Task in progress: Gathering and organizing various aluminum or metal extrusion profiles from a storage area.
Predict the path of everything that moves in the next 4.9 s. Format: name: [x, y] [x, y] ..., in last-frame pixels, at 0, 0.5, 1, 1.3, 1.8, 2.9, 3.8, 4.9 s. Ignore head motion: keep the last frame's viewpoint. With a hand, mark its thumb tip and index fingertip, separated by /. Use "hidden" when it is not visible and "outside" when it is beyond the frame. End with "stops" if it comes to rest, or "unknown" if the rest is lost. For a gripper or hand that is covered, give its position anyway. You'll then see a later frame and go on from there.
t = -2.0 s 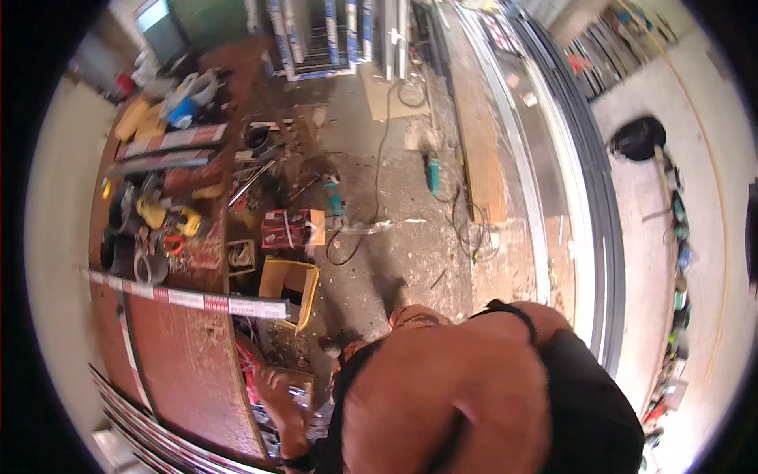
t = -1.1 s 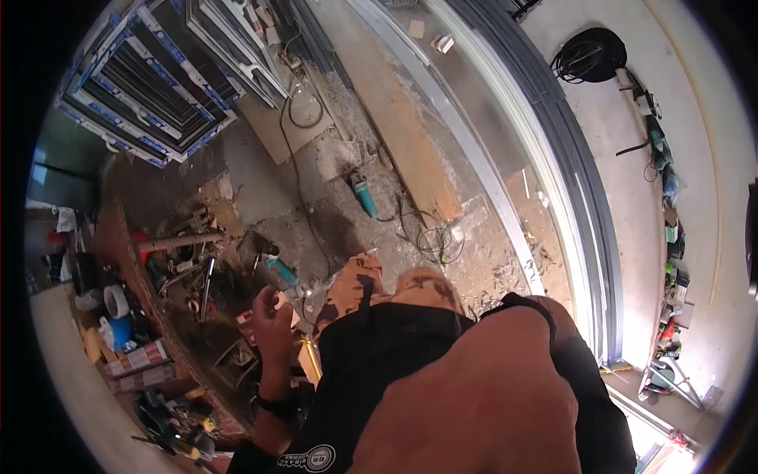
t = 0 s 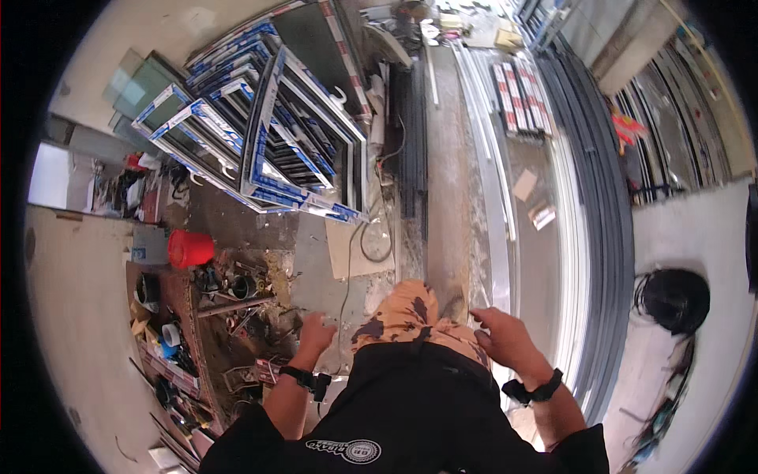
left hand: [334, 329]/[323, 317] [345, 221]/[333, 213] [360, 188]/[348, 186] [375, 171]/[366, 172] [409, 121]/[407, 125] [392, 99]/[391, 102] [389, 55]/[389, 58] [403, 5]/[401, 8]
right hand: [479, 334]/[474, 313] [502, 216]/[500, 204] [498, 156]/[490, 154] [515, 117]/[508, 111] [512, 71]/[509, 70] [493, 27]/[492, 30] [503, 28]/[504, 30] [511, 15]/[512, 19]

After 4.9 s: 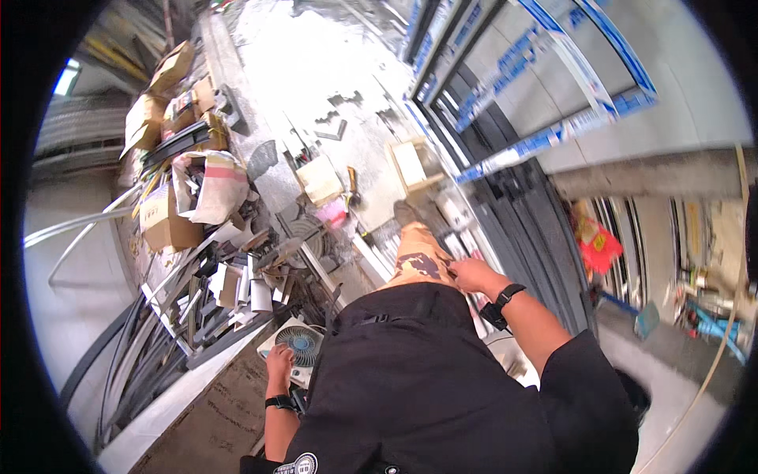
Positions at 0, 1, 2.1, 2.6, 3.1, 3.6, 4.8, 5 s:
long white profile strip: [317, 270] [317, 270] [317, 270] [317, 270] [317, 270] [317, 270] [337, 286] [335, 263]
left hand: [291, 350]/[290, 344] [322, 307]/[320, 305] [322, 290]/[315, 290] [326, 302]/[321, 300] [297, 333]/[294, 333] [353, 282]/[348, 284] [350, 282]/[346, 291] [357, 269]/[352, 270]
right hand: [456, 279]/[455, 274] [446, 159]/[440, 156] [372, 86]/[368, 89] [566, 16]/[566, 23] [518, 11]/[529, 19] [350, 100]/[342, 102] [350, 123]/[345, 110] [352, 123]/[346, 111]

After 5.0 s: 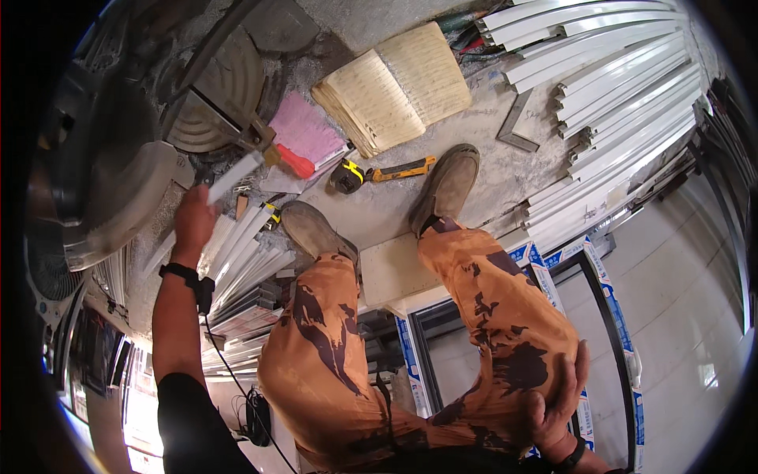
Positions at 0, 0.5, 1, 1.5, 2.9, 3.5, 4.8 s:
long white profile strip: [193, 213] [214, 238] [202, 250] stops
left hand: [212, 204]/[205, 194] [237, 215]/[230, 200] [228, 240]/[214, 218] [242, 283]/[239, 268] [304, 378]/[291, 357] [321, 395]/[311, 375] [394, 405]/[393, 394]
right hand: [534, 395]/[566, 356] [536, 395]/[568, 353] [518, 397]/[547, 358] [491, 389]/[515, 356] [476, 372]/[487, 343] [488, 372]/[493, 346] [585, 434]/[591, 402]

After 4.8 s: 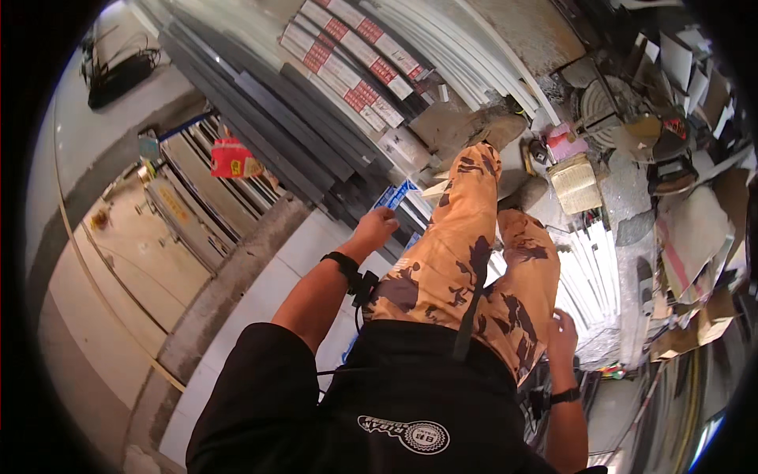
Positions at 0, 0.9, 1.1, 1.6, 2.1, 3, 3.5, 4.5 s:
left hand: [396, 223]/[392, 216] [425, 248]/[422, 241] [422, 237]/[419, 229] [388, 226]/[387, 221] [368, 200]/[371, 198] [385, 168]/[384, 163] [386, 189]/[387, 184] [381, 181]/[383, 178]
right hand: [551, 321]/[555, 310] [592, 331]/[590, 320] [602, 315]/[603, 303] [573, 238]/[573, 225] [573, 241]/[574, 216] [138, 323]/[136, 314] [128, 275]/[125, 263] [249, 237]/[242, 233]

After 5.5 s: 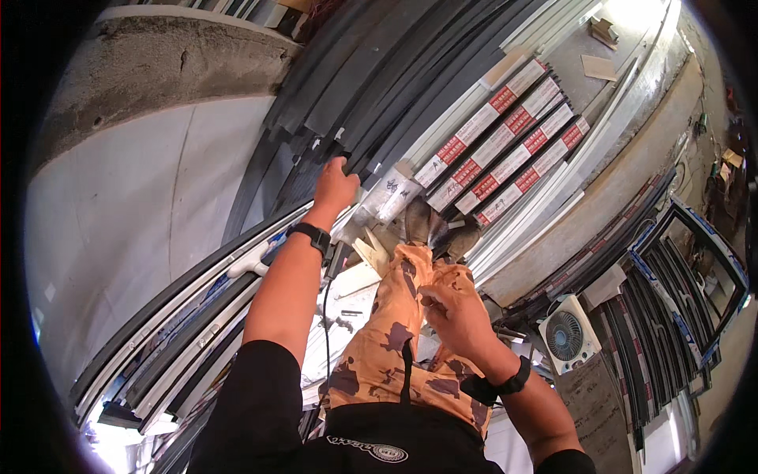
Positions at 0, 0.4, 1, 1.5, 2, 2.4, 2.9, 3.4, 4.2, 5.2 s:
dark grey metal profile: [361, 65] [361, 65] [361, 65] [361, 65] [376, 34] [398, 30] [410, 36] [393, 45] [392, 68] [392, 37]
left hand: [354, 174]/[342, 158] [338, 160]/[331, 141] [333, 157]/[324, 141] [326, 112]/[317, 97] [304, 131]/[291, 135] [306, 134]/[314, 140] [326, 128]/[328, 134] [338, 130]/[321, 131] [359, 127]/[328, 129] [324, 131]/[296, 126]
right hand: [432, 310]/[428, 292] [443, 365]/[438, 357] [472, 438]/[480, 429] outside/[488, 471] [499, 436]/[499, 429] [479, 346]/[489, 330] [487, 342]/[498, 328] [483, 345]/[493, 330] [498, 343]/[508, 328] [488, 333]/[497, 317]

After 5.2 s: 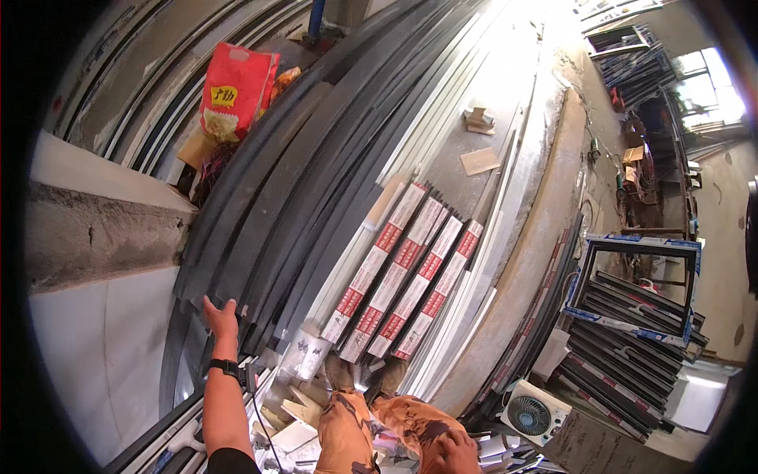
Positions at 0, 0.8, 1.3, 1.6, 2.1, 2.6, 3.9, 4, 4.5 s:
dark grey metal profile: [275, 196] [275, 196] [275, 196] [275, 196] [272, 215] [323, 234] [350, 288] stops
dark grey metal profile: hidden hidden hidden hidden [251, 252] [251, 252] [278, 241] [280, 242] [317, 252]
left hand: [229, 302]/[204, 297] [213, 297]/[201, 292] [201, 305]/[193, 304] [231, 315]/[212, 305] [275, 297]/[240, 281] [310, 298]/[286, 282] [266, 287]/[230, 266] [277, 288]/[247, 268] [302, 310]/[278, 298]
right hand: [440, 456]/[444, 440] [372, 363]/[355, 327] [394, 255]/[386, 238] [359, 249]/[337, 222] [303, 194]/[269, 177] [335, 229]/[309, 215] [309, 243]/[298, 221] [310, 244]/[295, 223] [242, 188]/[237, 167]

